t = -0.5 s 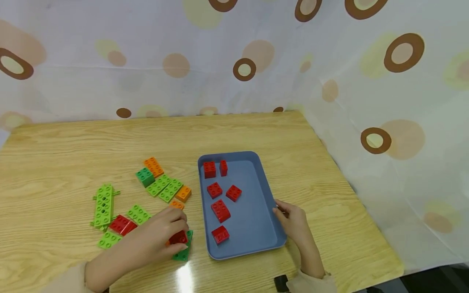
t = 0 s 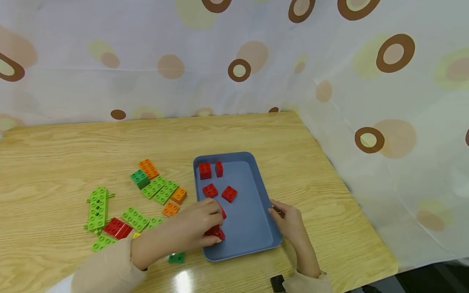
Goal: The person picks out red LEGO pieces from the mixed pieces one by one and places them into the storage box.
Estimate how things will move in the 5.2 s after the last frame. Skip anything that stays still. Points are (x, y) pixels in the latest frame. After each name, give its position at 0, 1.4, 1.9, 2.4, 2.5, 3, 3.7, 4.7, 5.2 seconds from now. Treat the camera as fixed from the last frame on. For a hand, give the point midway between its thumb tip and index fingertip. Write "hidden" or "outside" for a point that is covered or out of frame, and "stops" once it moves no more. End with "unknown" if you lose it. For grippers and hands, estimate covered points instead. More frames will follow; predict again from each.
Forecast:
long red 2x4 LEGO brick: (214, 230) (241, 235) (241, 234) (237, 230) stops
left hand: (227, 230) (251, 236) (253, 235) (224, 219) (208, 214) (151, 209) (142, 225) stops

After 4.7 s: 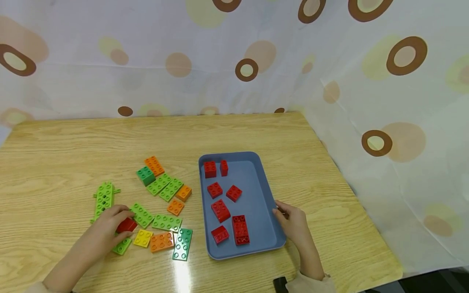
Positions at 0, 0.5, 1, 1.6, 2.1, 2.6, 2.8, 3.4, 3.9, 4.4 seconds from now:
red sloped LEGO brick: (125, 225) (125, 224) (126, 221) (159, 211) (205, 204) (241, 203) (256, 204) (255, 212) stops
left hand: (145, 223) (146, 221) (148, 218) (177, 208) (219, 203) (254, 202) (266, 204) (264, 212) (262, 215) unknown

